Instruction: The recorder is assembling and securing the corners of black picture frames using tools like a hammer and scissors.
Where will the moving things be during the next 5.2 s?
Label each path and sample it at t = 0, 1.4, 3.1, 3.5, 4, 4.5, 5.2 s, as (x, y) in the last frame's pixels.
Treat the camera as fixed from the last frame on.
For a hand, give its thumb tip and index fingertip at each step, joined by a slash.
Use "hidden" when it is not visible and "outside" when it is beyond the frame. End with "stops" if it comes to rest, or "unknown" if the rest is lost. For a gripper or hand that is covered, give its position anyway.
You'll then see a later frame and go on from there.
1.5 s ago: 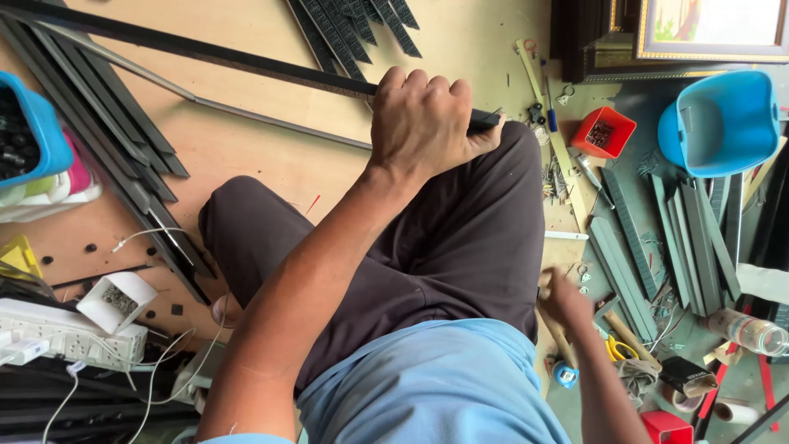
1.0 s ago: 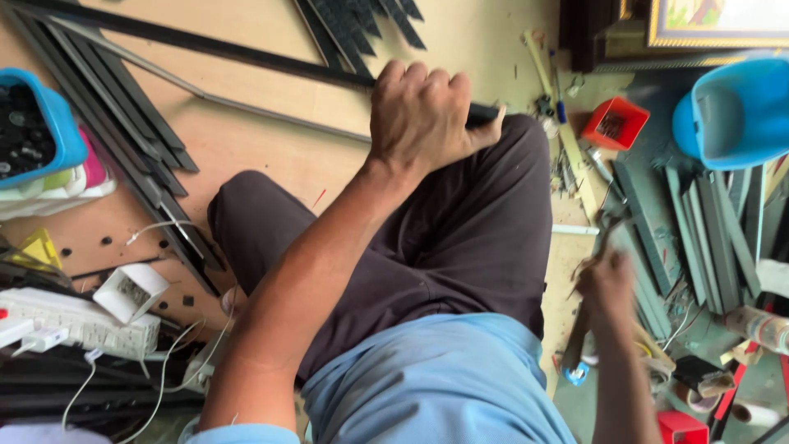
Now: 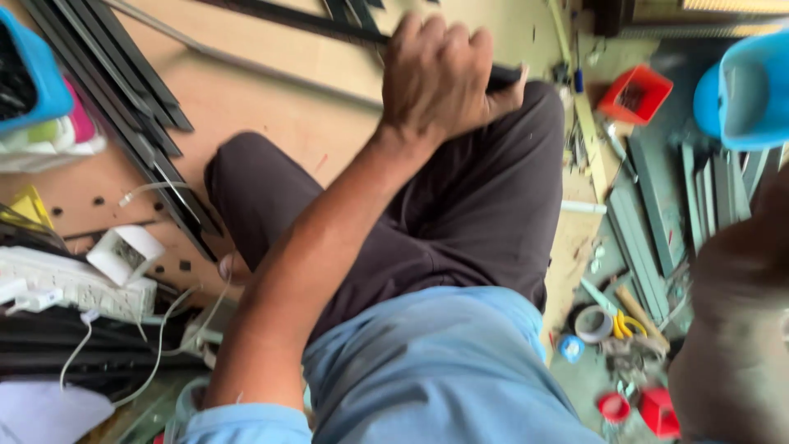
black picture frame: (290, 22) (333, 38) hidden (310, 49) (366, 17) outside (228, 21)
left hand: (537, 80)/(462, 66) (529, 60)/(468, 56) unknown
right hand: (752, 204)/(730, 196) (629, 157)/(613, 120) (558, 242)/(569, 229) (695, 114)/(696, 91) (680, 85)/(664, 77) (501, 62)/(510, 53) (483, 75)/(477, 63)

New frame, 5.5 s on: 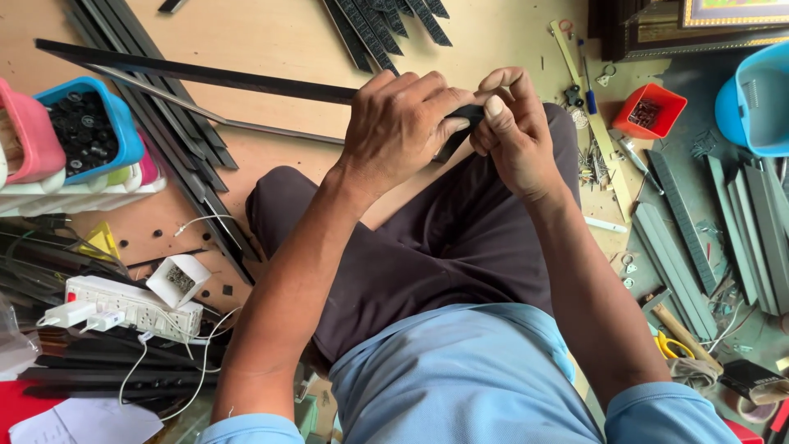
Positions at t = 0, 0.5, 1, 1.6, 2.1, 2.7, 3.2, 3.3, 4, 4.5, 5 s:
left hand: (464, 121)/(467, 94) (464, 116)/(461, 95) (447, 107)/(465, 94) (455, 116)/(464, 95) (490, 133)/(429, 112) (491, 125)/(437, 108) (486, 117)/(438, 113) (485, 118)/(439, 112) (509, 125)/(439, 112) (502, 128)/(439, 114) (502, 125)/(441, 112)
right hand: (493, 99)/(489, 88) (496, 100)/(480, 97) (484, 107)/(477, 97) (483, 106)/(480, 91) (483, 97)/(480, 81) (468, 126)/(474, 99) (469, 123)/(474, 108) (467, 122)/(474, 108) (493, 117)/(496, 99) (493, 114)/(495, 103) (482, 127)/(485, 102)

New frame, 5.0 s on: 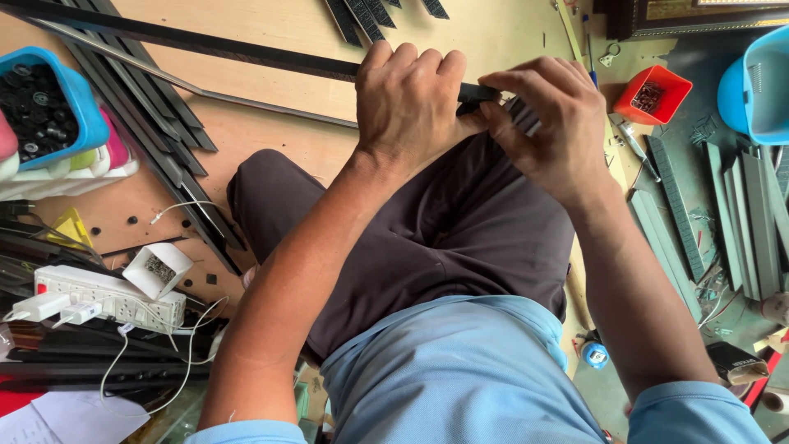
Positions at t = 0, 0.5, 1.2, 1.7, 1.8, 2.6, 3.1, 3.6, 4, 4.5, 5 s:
black picture frame: (244, 53) (240, 52) (290, 92) (285, 91) (284, 91) (255, 75) (229, 68) (213, 67) (210, 70) (214, 77) (249, 85)
left hand: (508, 108)/(443, 93) (502, 89)/(442, 89) (456, 118)/(407, 119) (466, 115)/(402, 125) (465, 110)/(405, 118) (483, 112)/(419, 119) (492, 109)/(429, 121) (495, 112)/(426, 118) (495, 113)/(425, 117) (485, 119)/(427, 118) (488, 120)/(428, 118)
right hand: (486, 109)/(491, 82) (468, 116)/(477, 88) (441, 145)/(439, 113) (542, 136)/(546, 106) (592, 127)/(594, 114) (657, 104)/(662, 94) (659, 109)/(664, 92) (667, 113)/(676, 110) (610, 149)/(618, 153) (575, 159)/(565, 144) (487, 106)/(488, 110)

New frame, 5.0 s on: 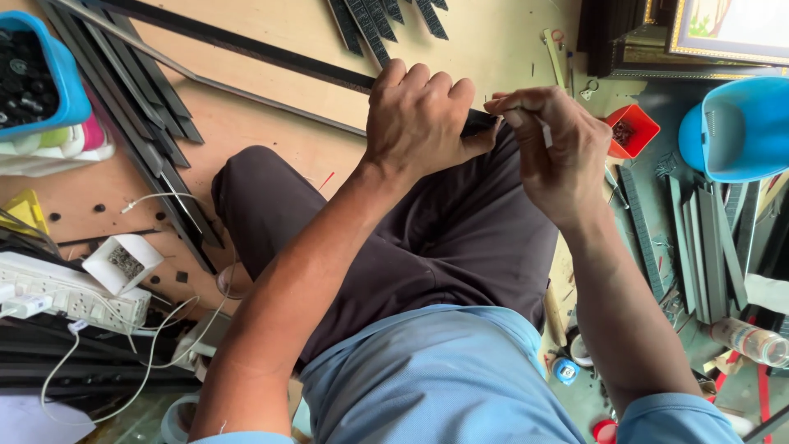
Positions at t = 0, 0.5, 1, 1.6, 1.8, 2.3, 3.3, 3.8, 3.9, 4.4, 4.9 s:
black picture frame: (271, 55) (287, 61) (285, 61) (294, 61) (293, 59) (287, 56) (290, 57) (294, 63) (300, 59) (298, 56) (296, 66)
claw hammer with pale wooden handle: (554, 313) (554, 313) (554, 313) (554, 313) (554, 313) (555, 307) (690, 148) (672, 137) (664, 137) (628, 139) (595, 141)
right hand: (510, 103)/(510, 107) (503, 104)/(501, 113) (496, 107)/(495, 109) (482, 131)/(481, 67) (482, 138)/(494, 62) (563, 258)/(575, 250) (687, 192)/(681, 161) (649, 182)/(639, 183) (650, 193)/(639, 181) (599, 181)/(590, 140) (604, 189)/(596, 163)

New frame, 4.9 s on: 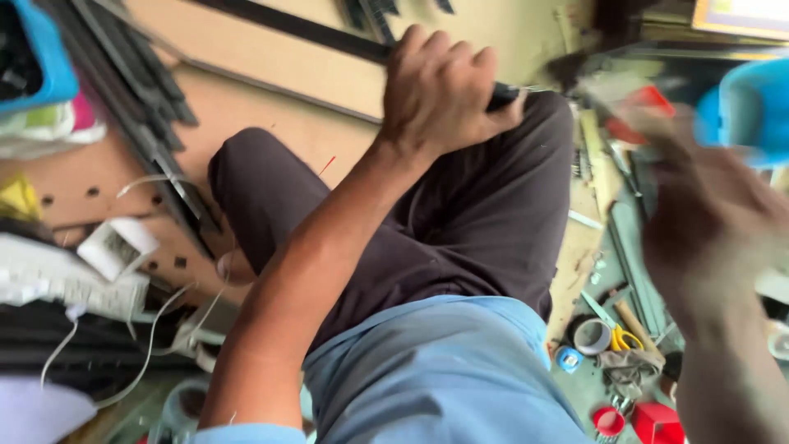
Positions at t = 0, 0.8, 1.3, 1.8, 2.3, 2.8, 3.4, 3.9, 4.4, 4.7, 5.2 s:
black picture frame: (296, 30) (315, 27) (309, 23) (355, 4) (402, 5) (347, 26) (287, 49) (288, 32) (300, 32) stops
claw hammer with pale wooden handle: (629, 111) (610, 98) (602, 106) (554, 347) stops
yellow-handled scissors: (619, 334) (619, 334) (619, 334) (619, 334) (619, 334) (612, 342) (535, 291) (602, 238) (562, 167) (560, 165) (552, 166)
grey cloth rag: (631, 368) (631, 368) (631, 368) (631, 368) (638, 369) (642, 370) (665, 317) stops
left hand: (527, 90)/(465, 75) (534, 75)/(472, 55) (530, 78)/(469, 56) (521, 63)/(518, 17) (497, 60)/(521, 31) unknown
right hand: (637, 164)/(630, 136) (640, 142)/(637, 95) (619, 142)/(619, 100) (576, 268)/(586, 265) (615, 327)/(636, 314) (602, 348)/(616, 344) (527, 305)/(548, 304) (589, 302)/(545, 273) (519, 241)/(525, 204) (517, 234)/(532, 200) (517, 234)/(516, 208)

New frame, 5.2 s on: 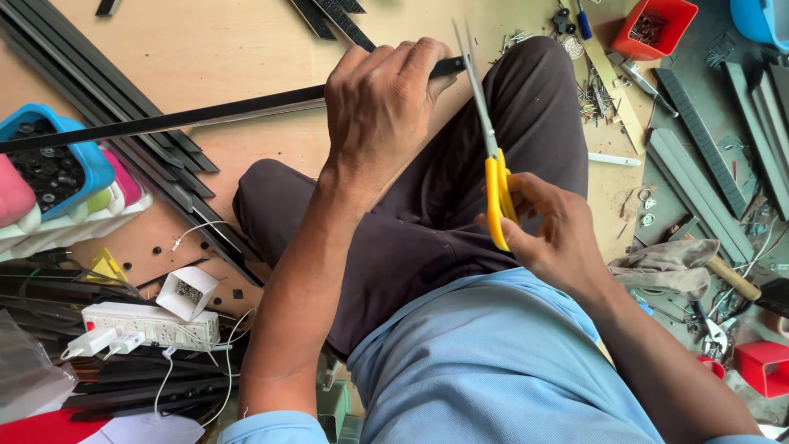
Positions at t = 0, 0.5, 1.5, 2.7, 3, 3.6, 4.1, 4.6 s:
black picture frame: (234, 111) (228, 36) (289, 61) (196, 82) (267, 110) (278, 118) (323, 75) (274, 52)
yellow-handled scissors: (493, 158) (593, 163) (622, 139) (663, 137) (618, 153) (550, 172) (601, 157) (626, 147)
left hand: (442, 64)/(440, 53) (246, 1)/outside outside/(68, 156) outside outside outside/(53, 152) (101, 118)/(79, 111) outside
right hand: (499, 225)/(498, 196) (564, 197)/(561, 176) (630, 250)/(651, 170) (632, 197)/(623, 173) (600, 205)/(605, 188) (550, 244)/(572, 209) (579, 212)/(578, 189) (594, 207)/(594, 182)

